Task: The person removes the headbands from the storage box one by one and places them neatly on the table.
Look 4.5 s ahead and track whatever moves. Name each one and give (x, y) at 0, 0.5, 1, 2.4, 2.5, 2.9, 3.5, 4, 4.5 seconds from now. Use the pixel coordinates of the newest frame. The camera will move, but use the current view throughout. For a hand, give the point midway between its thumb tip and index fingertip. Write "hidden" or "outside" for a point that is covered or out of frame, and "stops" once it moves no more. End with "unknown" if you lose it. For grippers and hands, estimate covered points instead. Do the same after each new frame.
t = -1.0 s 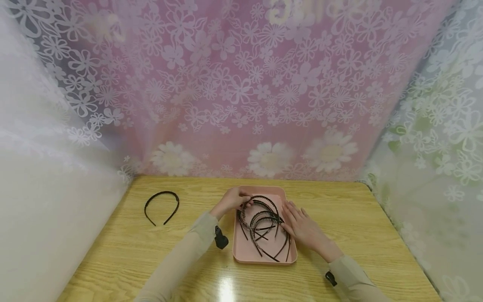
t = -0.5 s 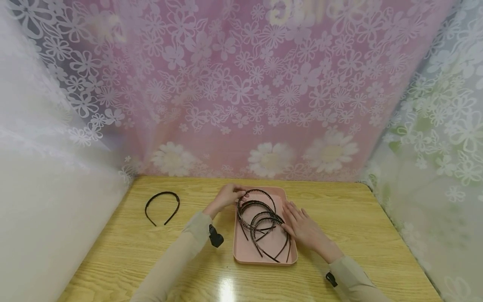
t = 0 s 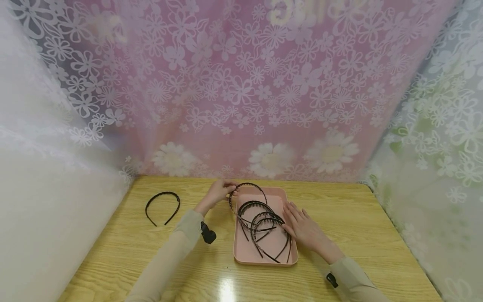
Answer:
thin black headband: (248, 202) (237, 199) (221, 198) (210, 208) stops
left hand: (242, 185) (232, 183) (216, 182) (210, 193) (210, 193) (210, 192) (212, 193) (214, 190) (220, 183)

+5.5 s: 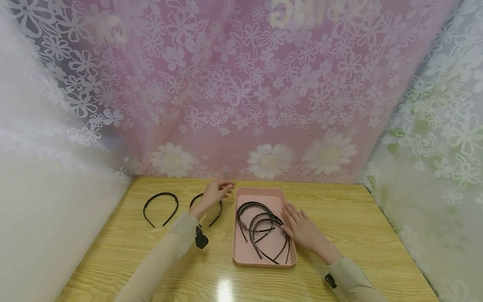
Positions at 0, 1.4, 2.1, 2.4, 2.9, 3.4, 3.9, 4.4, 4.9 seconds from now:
black toothed headband: (267, 233) (267, 233) (266, 232) (264, 228) (264, 225) (261, 214) (259, 208) (256, 202) (255, 190)
dark brown toothed headband: (272, 241) (272, 241) (271, 240) (268, 236) (268, 233) (269, 224) (268, 221) (266, 225) (262, 227)
left hand: (239, 185) (264, 212) (263, 212) (261, 208) (260, 204) (258, 196) (255, 191) (252, 186) (249, 178)

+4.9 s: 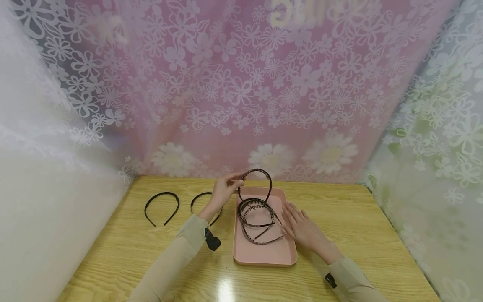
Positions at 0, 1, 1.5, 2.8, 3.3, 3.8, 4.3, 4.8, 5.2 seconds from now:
black toothed headband: (255, 190) (256, 190) (252, 189) (228, 192) (215, 197) (201, 202) (188, 209) (176, 214) (167, 221)
left hand: (249, 178) (246, 178) (242, 177) (219, 182) (205, 187) (191, 192) (178, 198) (166, 201) (159, 207)

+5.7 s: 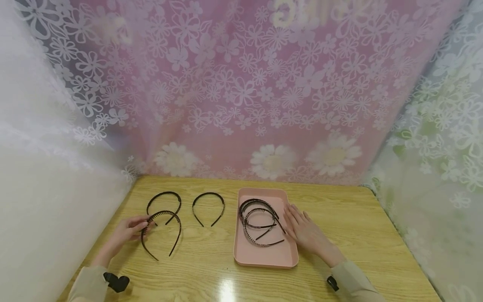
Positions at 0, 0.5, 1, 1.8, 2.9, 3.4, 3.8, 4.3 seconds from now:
black toothed headband: (161, 234) (152, 247) (148, 253) stops
left hand: (155, 219) (148, 229) (149, 231) (148, 232) (161, 205) (179, 201) (202, 202) (225, 202)

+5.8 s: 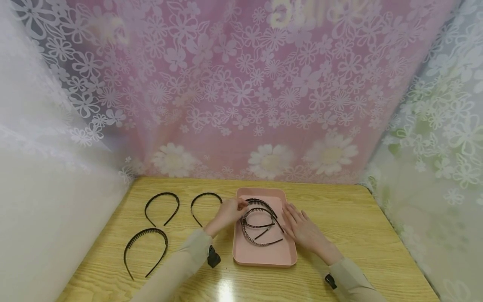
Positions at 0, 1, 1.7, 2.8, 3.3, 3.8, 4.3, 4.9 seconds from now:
dark brown toothed headband: (263, 226) (265, 231) (262, 232) (262, 224) (256, 213) (248, 209) (239, 208) (223, 208)
left hand: (254, 207) (257, 215) (262, 211) (260, 204) (253, 193) (244, 190) (236, 189) (222, 189)

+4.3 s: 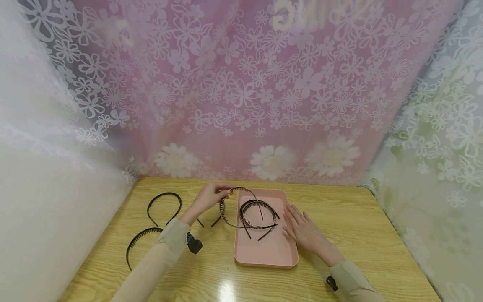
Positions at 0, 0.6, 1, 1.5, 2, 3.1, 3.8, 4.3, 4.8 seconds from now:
dark brown toothed headband: (241, 208) (225, 208) (214, 214) (210, 234) (207, 244) (203, 254) stops
left hand: (238, 189) (224, 189) (217, 193) (219, 210) (219, 219) (220, 229) (220, 230) (221, 229) (226, 218)

